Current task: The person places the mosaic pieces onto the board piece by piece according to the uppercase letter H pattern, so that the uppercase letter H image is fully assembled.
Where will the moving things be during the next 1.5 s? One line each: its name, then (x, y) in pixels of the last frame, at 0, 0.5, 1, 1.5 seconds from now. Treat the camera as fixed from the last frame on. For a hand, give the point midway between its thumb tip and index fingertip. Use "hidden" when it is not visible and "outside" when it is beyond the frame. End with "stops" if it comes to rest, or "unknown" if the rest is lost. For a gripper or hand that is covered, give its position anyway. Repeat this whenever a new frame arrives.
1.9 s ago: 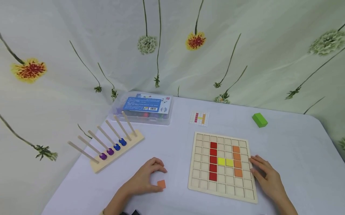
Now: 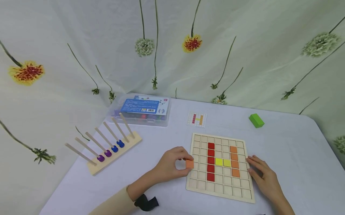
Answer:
orange square mosaic tile: (189, 164) (233, 174) (236, 180) (237, 182)
left hand: (186, 165) (228, 176) (232, 181) (232, 183)

